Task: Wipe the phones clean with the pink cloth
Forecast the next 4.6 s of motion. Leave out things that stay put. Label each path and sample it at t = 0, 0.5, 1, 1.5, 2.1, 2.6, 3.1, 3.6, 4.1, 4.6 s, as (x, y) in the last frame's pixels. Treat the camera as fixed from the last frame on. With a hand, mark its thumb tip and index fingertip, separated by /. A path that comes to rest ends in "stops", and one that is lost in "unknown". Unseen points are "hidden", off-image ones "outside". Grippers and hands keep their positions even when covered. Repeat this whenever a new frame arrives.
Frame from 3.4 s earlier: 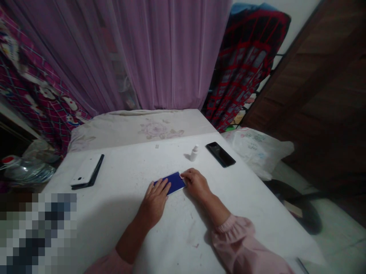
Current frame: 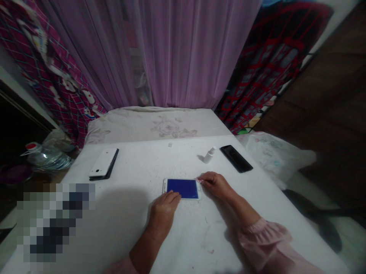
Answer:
pink cloth: (198, 181) (200, 195) (176, 196) (174, 196) (216, 189) (221, 191) (205, 185) (197, 194) (197, 186) (194, 179)
left hand: (174, 199)/(181, 197) (163, 196)/(168, 179) (164, 197)/(167, 177) (164, 196)/(168, 178) (166, 194)/(167, 176) (175, 198)/(172, 179) (178, 204)/(172, 181) stops
right hand: (199, 180)/(195, 181) (205, 197)/(201, 197) (177, 201)/(173, 203) (176, 201)/(171, 203) (217, 189)/(214, 184) (225, 189)/(221, 182) (208, 187)/(205, 184) (201, 198)/(194, 195) (200, 188)/(195, 185) (198, 184)/(193, 181)

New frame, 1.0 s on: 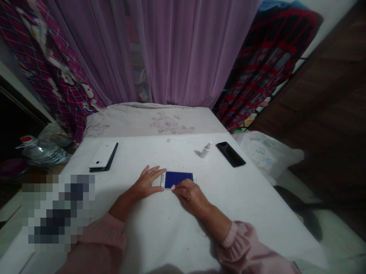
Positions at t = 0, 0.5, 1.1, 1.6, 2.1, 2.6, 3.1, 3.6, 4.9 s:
white phone with blue screen: (179, 180) (179, 180) (178, 180) (178, 181) (179, 184) (179, 184) (181, 186) (180, 185) (179, 171)
pink cloth: (174, 187) (172, 187) (211, 180) (216, 182) (200, 177) (193, 186) (193, 179) (190, 172) (187, 162)
left hand: (162, 188)/(166, 170) (162, 187)/(166, 170) (164, 186)/(165, 169) (172, 189)/(170, 172) (176, 194)/(170, 174) (176, 193)/(171, 174) (177, 194)/(172, 175) (177, 193)/(172, 175) (180, 178)/(176, 164)
right hand: (175, 191)/(171, 193) (173, 191)/(169, 193) (212, 180)/(210, 176) (220, 180)/(216, 174) (204, 178)/(201, 176) (197, 189)/(191, 187) (196, 180)/(191, 178) (195, 176)/(190, 174) (190, 163)/(186, 162)

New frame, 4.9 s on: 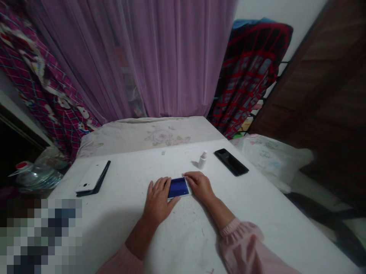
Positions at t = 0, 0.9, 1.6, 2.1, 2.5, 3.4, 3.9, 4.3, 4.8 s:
pink cloth: (185, 176) (183, 173) (183, 174) (184, 177) (191, 181) (191, 181) (184, 179) (183, 175) (186, 182)
right hand: (187, 177)/(183, 175) (185, 173)/(181, 173) (186, 177)/(182, 176) (186, 178)/(182, 177) (201, 167)/(210, 161) (196, 160)/(198, 157) (185, 179)/(181, 176) (183, 177)/(181, 175) (186, 183)/(183, 181)

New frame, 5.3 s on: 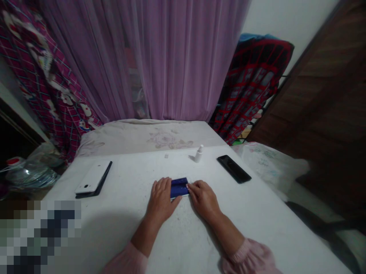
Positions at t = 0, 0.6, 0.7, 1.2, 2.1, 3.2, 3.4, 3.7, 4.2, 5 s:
pink cloth: (188, 186) (187, 186) (185, 180) (188, 190) (186, 180) (180, 185) (168, 186) (168, 187) (165, 188) (165, 188)
left hand: (178, 195)/(173, 179) (167, 198)/(163, 181) (167, 198)/(163, 181) (167, 198)/(163, 181) (166, 200)/(164, 182) (165, 202)/(163, 183) stops
right hand: (189, 187)/(186, 185) (188, 186)/(185, 185) (186, 181)/(183, 181) (189, 190)/(186, 187) (187, 182)/(184, 179) (181, 187)/(178, 182) (170, 189)/(167, 184) (171, 189)/(167, 184) (167, 191)/(163, 185) (166, 190)/(163, 186)

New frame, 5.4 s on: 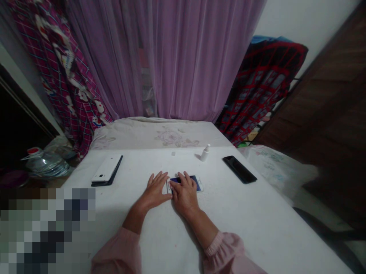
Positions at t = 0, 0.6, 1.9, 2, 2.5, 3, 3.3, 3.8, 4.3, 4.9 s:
pink cloth: (171, 185) (193, 181) (179, 190) (181, 191) (193, 189) (194, 193) (190, 193) (201, 192) (186, 194) (207, 190)
left hand: (170, 195)/(170, 178) (171, 195)/(170, 177) (178, 194)/(176, 177) (179, 194)/(177, 177) (179, 194)/(176, 177) (179, 195)/(177, 176) (179, 194)/(177, 176) (178, 195)/(176, 177) stops
right hand: (174, 186)/(169, 181) (196, 183)/(192, 179) (182, 193)/(177, 187) (185, 194)/(180, 188) (198, 192)/(193, 187) (199, 196)/(194, 191) (194, 196)/(189, 191) (205, 195)/(199, 190) (192, 198)/(187, 192) (209, 193)/(204, 188)

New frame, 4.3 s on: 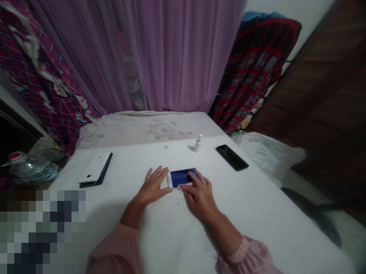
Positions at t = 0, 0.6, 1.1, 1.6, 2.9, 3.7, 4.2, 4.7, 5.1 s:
pink cloth: (180, 187) (200, 181) (173, 187) (176, 187) (192, 183) (203, 181) (197, 168) (201, 177) (194, 164)
right hand: (185, 190)/(180, 185) (202, 184)/(197, 180) (173, 188)/(169, 188) (177, 187)/(174, 188) (194, 184)/(191, 186) (203, 182)/(200, 182) (197, 169)/(195, 168) (202, 177)/(199, 175) (195, 163)/(194, 163)

